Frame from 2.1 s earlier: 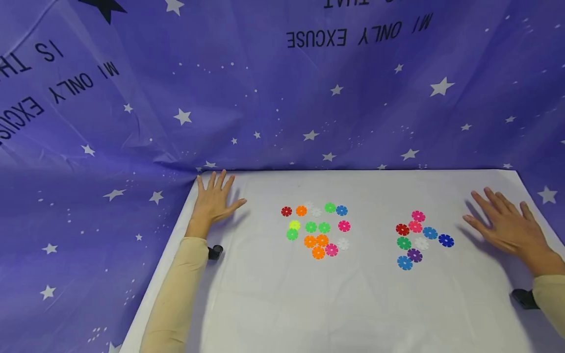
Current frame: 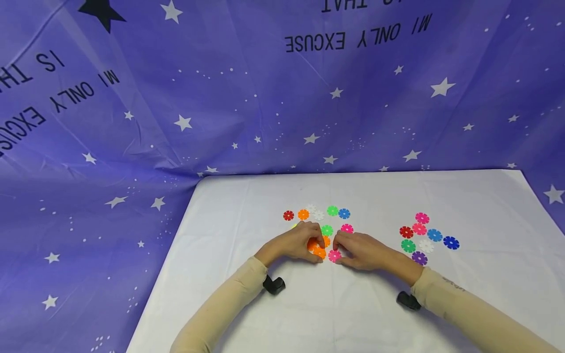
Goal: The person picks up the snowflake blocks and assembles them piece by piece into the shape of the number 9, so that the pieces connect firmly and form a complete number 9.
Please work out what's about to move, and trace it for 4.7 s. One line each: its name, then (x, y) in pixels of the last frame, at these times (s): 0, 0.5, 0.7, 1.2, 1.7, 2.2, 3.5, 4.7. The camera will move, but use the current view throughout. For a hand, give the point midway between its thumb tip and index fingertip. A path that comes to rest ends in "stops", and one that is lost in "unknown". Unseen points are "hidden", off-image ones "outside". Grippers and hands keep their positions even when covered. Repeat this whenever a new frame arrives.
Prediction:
orange snowflake block: (320, 253) (312, 218) (314, 204) (317, 198) (325, 203) (323, 202) (315, 197) (318, 203)
pink snowflake block: (335, 256) (339, 232) (342, 209) (337, 201) (335, 202) (334, 203) (325, 198) (328, 200)
white snowflake block: (345, 247) (345, 247) (345, 247) (345, 247) (345, 247) (345, 247) (345, 247) (347, 209)
left hand: (321, 256) (314, 222) (317, 206) (320, 198) (324, 201) (326, 202) (319, 198) (324, 202)
right hand: (336, 258) (341, 234) (345, 212) (339, 202) (335, 205) (334, 205) (338, 224) (343, 211)

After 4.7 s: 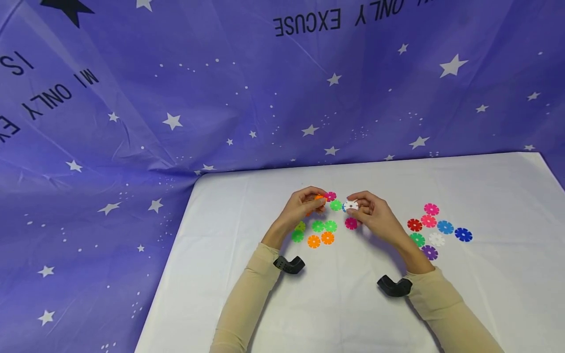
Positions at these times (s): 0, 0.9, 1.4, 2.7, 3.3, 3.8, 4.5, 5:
pink snowflake block: (330, 196) (333, 204) (332, 200) (319, 196) (317, 194) (320, 193) stops
white snowflake block: (350, 205) (345, 203) (342, 198) (328, 194) stops
pink snowflake block: (351, 224) (351, 224) (351, 224) (350, 223) (355, 218) (346, 194) (339, 191) (338, 192)
right hand: (346, 207) (342, 202) (338, 198) (348, 222) (351, 220) (346, 193) (340, 191) (338, 193)

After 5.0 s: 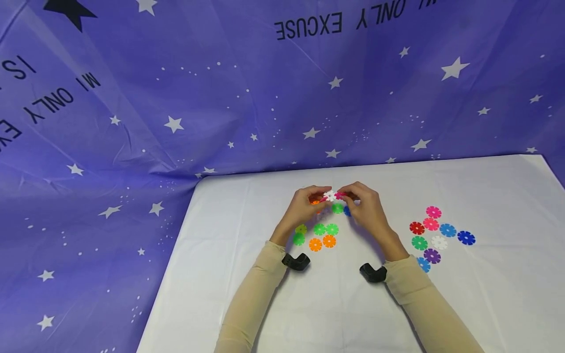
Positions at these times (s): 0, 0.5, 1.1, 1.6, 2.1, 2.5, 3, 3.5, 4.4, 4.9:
orange snowflake block: (315, 202) (316, 202) (312, 201) (313, 201) (311, 202) (311, 203) (312, 204) hidden hidden (311, 220)
white snowflake block: (330, 195) (331, 198) (325, 193) (325, 195) (323, 196) (323, 196) (323, 197) (320, 198) (317, 200) (315, 201)
pink snowflake block: (340, 195) (340, 198) (334, 192) (333, 191) (332, 195) (332, 195) (332, 194) (332, 197) (332, 199) (327, 199)
light blue snowflake block: (348, 210) (348, 210) (348, 210) (348, 214) (349, 195) (345, 194) (344, 195) (342, 196) (339, 200) (335, 198)
right hand: (340, 196) (340, 198) (345, 201) (348, 216) (349, 195) (346, 193) (344, 193) (342, 196) (338, 198) (342, 195)

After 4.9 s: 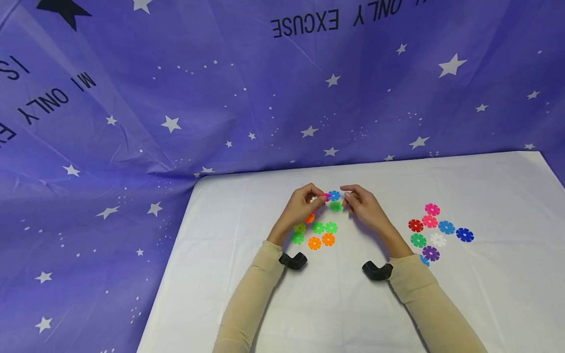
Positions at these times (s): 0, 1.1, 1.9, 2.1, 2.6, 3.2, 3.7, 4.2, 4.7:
orange snowflake block: (310, 219) (306, 225) (310, 228) (310, 229) (310, 229) (316, 229) (312, 226) stops
white snowflake block: (313, 200) (308, 203) (311, 204) (311, 204) (311, 204) (316, 207) (314, 209) (311, 211) (309, 214)
light blue snowflake block: (334, 196) (323, 195) (327, 199) (326, 198) (328, 199) (329, 198) (317, 193) stops
light green snowflake block: (335, 206) (342, 204) (339, 199) (339, 198) (337, 198) (337, 197) (326, 190) stops
light green snowflake block: (331, 227) (331, 227) (331, 227) (331, 227) (331, 227) (331, 227) (331, 227) (335, 225) (337, 201)
right hand: (341, 193) (340, 203) (337, 200) (338, 199) (338, 198) (337, 198) (331, 214) (331, 228) (337, 200)

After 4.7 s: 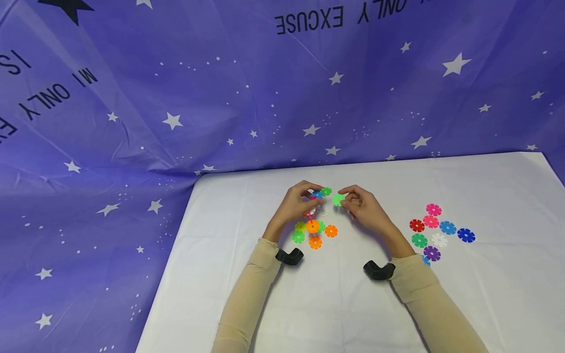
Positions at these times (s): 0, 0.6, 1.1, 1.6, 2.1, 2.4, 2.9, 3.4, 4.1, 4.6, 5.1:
orange snowflake block: (313, 227) (311, 231) (307, 229) (306, 228) (306, 228) (306, 228) (313, 230) (316, 233) (317, 236) (317, 239) (317, 242)
pink snowflake block: (311, 218) (310, 221) (307, 220) (307, 219) (307, 219) (307, 219) (311, 221) (314, 225) (311, 228) (311, 231) (312, 236)
white snowflake block: (310, 213) (311, 215) hidden hidden hidden hidden hidden hidden (309, 220) (307, 224) (306, 227)
pink snowflake block: hidden (313, 200) (314, 200) (313, 200) (313, 200) (313, 200) (314, 201) (312, 205) (309, 211) (307, 215) (309, 218)
light blue snowflake block: (319, 194) (320, 198) (321, 197) (321, 197) (320, 197) (320, 197) (321, 198) hidden hidden hidden (309, 205)
light green snowflake block: (326, 191) (329, 195) (330, 195) (331, 197) (329, 196) (330, 196) (331, 197) (330, 198) (316, 193) (314, 195) (316, 201)
light green snowflake block: (338, 200) (341, 194) (341, 194) (342, 195) (342, 195) (342, 195) (340, 197) (339, 197) (325, 190) (322, 194) (325, 199)
orange snowflake block: (331, 231) (331, 231) (331, 231) (331, 231) (331, 231) (331, 231) (331, 231) (331, 231) (331, 231) (335, 219) (339, 199)
right hand: (339, 199) (343, 192) (344, 192) (345, 192) (344, 192) (344, 193) (341, 194) (340, 193) (331, 228) (334, 221) (341, 202)

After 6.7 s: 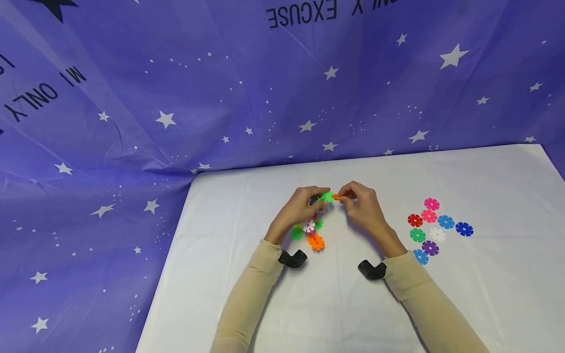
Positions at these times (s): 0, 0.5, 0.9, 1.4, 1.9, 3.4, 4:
white snowflake block: (309, 227) (308, 226) (298, 224) (298, 223) (302, 224) stops
pink snowflake block: (313, 219) (309, 216) (298, 214) (296, 215) (300, 216) stops
light blue snowflake block: (313, 201) (306, 205) (300, 209) hidden hidden (302, 211) (298, 213)
light green snowflake block: (320, 198) (315, 197) (301, 195) (299, 196) hidden hidden hidden
light green snowflake block: (328, 197) (322, 195) (308, 193) (306, 193) (310, 195) (307, 192) (302, 194)
orange snowflake block: (336, 197) (332, 194) (318, 191) (315, 190) (319, 192) (320, 192) (310, 192)
white snowflake block: (321, 209) (321, 209) (321, 209) (323, 207) (332, 191) (330, 193) (318, 192)
left hand: (328, 198) (324, 196) (312, 193) (310, 195) (316, 197) (320, 194) (311, 193)
right hand: (339, 197) (335, 195) (323, 207) (321, 208) (330, 192) (327, 193) (321, 216)

